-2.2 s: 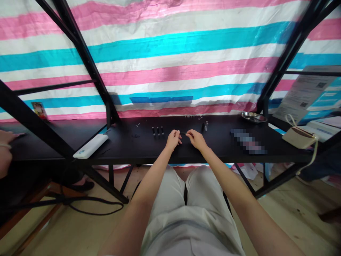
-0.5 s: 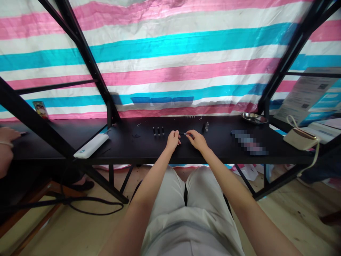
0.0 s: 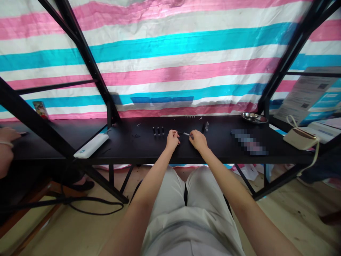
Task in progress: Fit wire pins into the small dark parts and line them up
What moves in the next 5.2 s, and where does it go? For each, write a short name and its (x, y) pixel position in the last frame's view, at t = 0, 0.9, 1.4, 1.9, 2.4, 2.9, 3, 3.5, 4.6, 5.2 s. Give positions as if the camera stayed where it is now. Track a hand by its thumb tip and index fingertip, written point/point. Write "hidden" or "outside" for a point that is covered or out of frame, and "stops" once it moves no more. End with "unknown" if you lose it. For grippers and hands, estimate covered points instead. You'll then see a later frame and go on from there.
small dark part with silver tip: (189, 134) (197, 131) (203, 128) stops
small dark part with silver tip: (163, 131) (163, 131) (163, 131) (163, 131) (163, 131) (163, 131) (163, 131) (163, 131) (184, 132) (185, 133)
left hand: (176, 133)/(177, 133) (181, 135)/(180, 134) (181, 136)/(180, 135) (181, 136)/(180, 135) (180, 136)/(180, 135) (177, 134)/(172, 127) (174, 133)/(165, 124) (172, 132)/(159, 126) (183, 133)/(183, 132) (183, 133)/(183, 132)
right hand: (190, 136)/(189, 136) (197, 130)/(198, 131) (204, 129)/(204, 130) (205, 132)/(206, 132) (204, 133)/(207, 133) (200, 127)/(203, 133) (195, 126)/(198, 133) (189, 132)/(191, 140) stops

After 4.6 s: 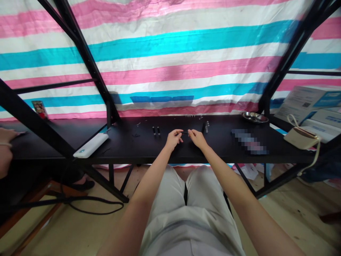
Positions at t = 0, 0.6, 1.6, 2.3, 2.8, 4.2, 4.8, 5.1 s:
small dark part with silver tip: (184, 132) (185, 132) (183, 132) (188, 131) (184, 135) (205, 131) (203, 128) (203, 128)
right hand: (189, 131)/(190, 137) (189, 130)/(191, 137) (188, 132)/(188, 135) (190, 133)/(189, 132) (186, 137)/(185, 137) (205, 133)/(206, 134) stops

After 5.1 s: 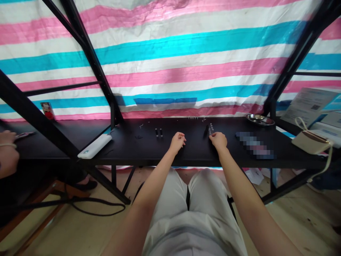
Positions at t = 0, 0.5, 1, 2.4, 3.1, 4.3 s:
small dark part with silver tip: (161, 132) (161, 132) (161, 132) (187, 134) (186, 135) (190, 136)
left hand: (183, 138)/(184, 136) (180, 137)/(176, 129) (172, 133)/(157, 130) (186, 134)/(185, 134) (183, 131)/(183, 137) (179, 133)/(179, 133)
right hand: (210, 136)/(211, 137) (211, 137)/(213, 136) (196, 130)/(195, 130) (192, 134)/(192, 137) (190, 135)/(190, 138) (192, 137)/(191, 137)

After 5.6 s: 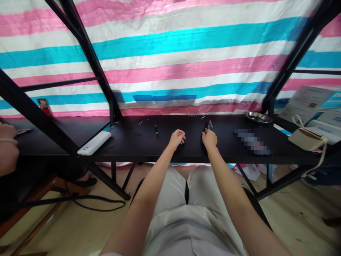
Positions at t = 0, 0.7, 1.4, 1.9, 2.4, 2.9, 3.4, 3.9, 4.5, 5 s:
small dark part with silver tip: (157, 130) (157, 130) (157, 130) (159, 128) (182, 130) (189, 134) (187, 137) (192, 135) (205, 135) (204, 135)
right hand: (204, 133)/(204, 134) (206, 134)/(210, 136) (205, 134)/(212, 133) (207, 132)/(212, 133) (199, 132)/(201, 135) (191, 137)/(190, 136) (192, 137)/(190, 136) (204, 134)/(203, 134) (209, 136)/(210, 138) (209, 136)/(210, 137)

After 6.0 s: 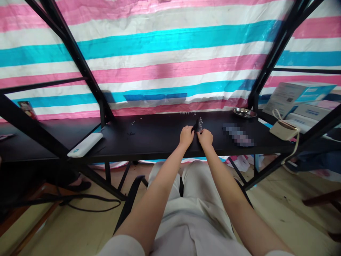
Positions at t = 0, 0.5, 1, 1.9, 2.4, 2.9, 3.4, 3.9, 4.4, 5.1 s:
small dark part with silver tip: (193, 129) (192, 127) (192, 128) (191, 126) (185, 125) (152, 124) (144, 128) stops
left hand: (193, 131)/(194, 128) (191, 127)/(192, 126) (190, 126)/(191, 126) (190, 127)/(190, 122) (185, 126)/(183, 121) (154, 126)/(153, 123) (147, 130)/(145, 131) (160, 124)/(157, 118) (190, 132)/(195, 122) (192, 132)/(193, 131)
right hand: (198, 132)/(200, 133) (197, 133)/(198, 133) (196, 133)/(196, 134) (191, 129)/(191, 131) (187, 127)/(187, 128) (187, 128)/(185, 128) (187, 127)/(185, 128) (202, 118)/(199, 116) (205, 120)/(203, 120) (200, 123)/(199, 123)

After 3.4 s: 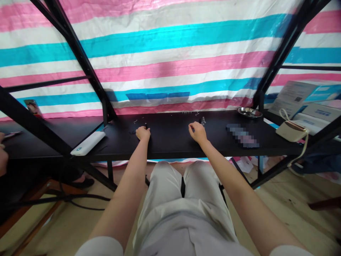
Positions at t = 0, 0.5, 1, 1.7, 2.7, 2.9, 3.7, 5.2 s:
small dark cylindrical part: hidden (197, 128) (197, 128) (196, 128) (177, 129) (176, 128) (176, 126) (179, 128)
small silver pin piece: hidden hidden (203, 125) (203, 123) (194, 130) (191, 129) (182, 125) (184, 127)
left hand: (149, 129)/(147, 130) (162, 123)/(160, 118) (193, 132)/(198, 122) (195, 132)/(196, 130) (177, 128)/(176, 127) (177, 128)/(176, 127) (176, 127)/(174, 126) (179, 126)/(177, 127)
right hand: (190, 127)/(188, 127) (205, 118)/(202, 115) (209, 120)/(206, 119) (203, 123)/(203, 122) (196, 128)/(195, 129) (193, 129)/(192, 130) (183, 125)/(183, 125) (186, 125)/(185, 125)

